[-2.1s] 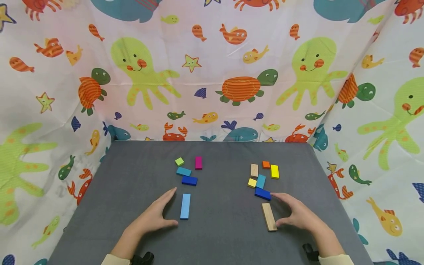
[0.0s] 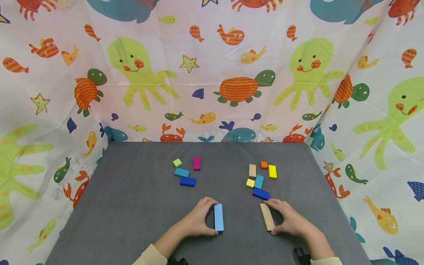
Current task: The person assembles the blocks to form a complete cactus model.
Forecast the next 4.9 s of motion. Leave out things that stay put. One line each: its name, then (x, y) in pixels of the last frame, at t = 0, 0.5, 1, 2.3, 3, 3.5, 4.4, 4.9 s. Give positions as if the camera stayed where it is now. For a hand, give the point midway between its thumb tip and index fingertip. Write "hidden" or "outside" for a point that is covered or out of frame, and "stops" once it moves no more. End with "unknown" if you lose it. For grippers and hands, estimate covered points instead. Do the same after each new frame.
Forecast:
long natural wood block: (267, 217) (267, 217) (264, 212) (237, 190) (225, 193) stops
left hand: (221, 216) (226, 218) (224, 215) (224, 218) (225, 218) (225, 218) (226, 213) (229, 206)
right hand: (267, 216) (267, 216) (263, 212) (238, 190) (226, 191) (223, 192) (227, 187) (242, 182)

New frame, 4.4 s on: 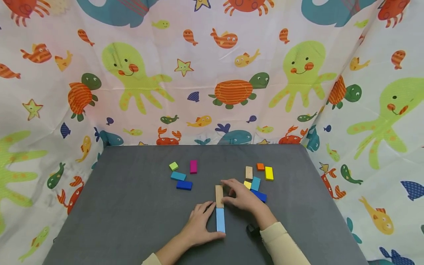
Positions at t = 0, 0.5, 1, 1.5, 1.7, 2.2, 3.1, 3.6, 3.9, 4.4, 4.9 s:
small yellow cube: (247, 185) (247, 185) (247, 185) (247, 185) (246, 184) (239, 183) (226, 179) (221, 180) stops
right hand: (223, 189) (238, 185) (246, 183) (247, 185) (246, 184) (239, 183) (226, 178) (221, 179) (220, 180) (219, 180) (221, 176)

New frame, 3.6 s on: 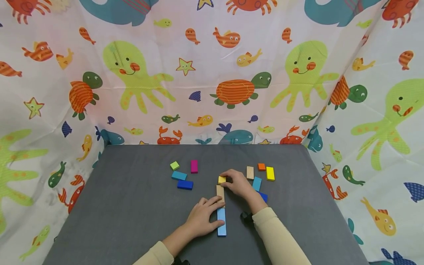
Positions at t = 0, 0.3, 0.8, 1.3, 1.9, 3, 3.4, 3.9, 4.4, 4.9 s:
dark blue block: (264, 197) (264, 197) (264, 197) (264, 197) (264, 197) (264, 197) (259, 195) (258, 196) (247, 192) (237, 190)
right hand: (222, 179) (221, 180) (220, 180) (222, 176) (231, 177) (256, 188) (260, 195) (259, 197) (249, 193) (238, 190)

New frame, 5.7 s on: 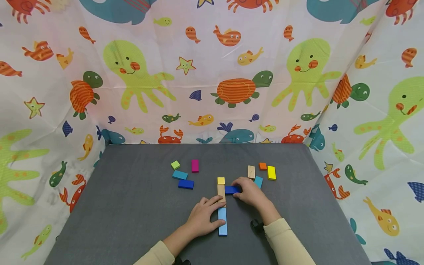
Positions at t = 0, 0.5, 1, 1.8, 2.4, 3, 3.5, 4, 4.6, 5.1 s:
teal block: (258, 182) (258, 182) (258, 182) (257, 183) (243, 176) (238, 177) stops
right hand: (234, 190) (237, 184) (251, 180) (257, 181) (243, 175) (238, 176) (237, 177) (238, 174) (248, 171) (250, 172)

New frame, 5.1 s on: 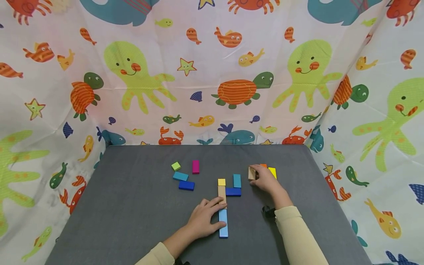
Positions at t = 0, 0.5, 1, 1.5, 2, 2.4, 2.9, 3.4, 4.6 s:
short natural wood block: (252, 173) (250, 170) (245, 167) (241, 165) (237, 165) stops
left hand: (229, 212) (229, 213) (229, 213) (229, 212) (229, 212) (229, 212) (229, 212) (229, 212) (207, 189)
right hand: (251, 173) (251, 169) (247, 166) (243, 163) (239, 164) (238, 166) (237, 166) (236, 169) unknown

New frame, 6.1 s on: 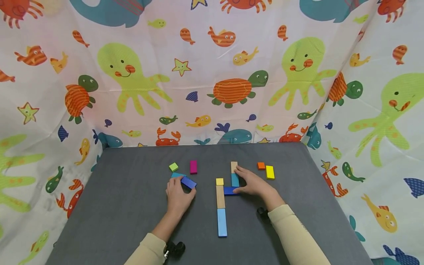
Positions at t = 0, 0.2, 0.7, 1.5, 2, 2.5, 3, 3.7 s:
dark blue block: (189, 183) (197, 183) (205, 176) (218, 169) stops
left hand: (192, 182) (198, 181) (208, 175) (219, 167) (221, 169) (221, 169) (222, 171) (226, 199)

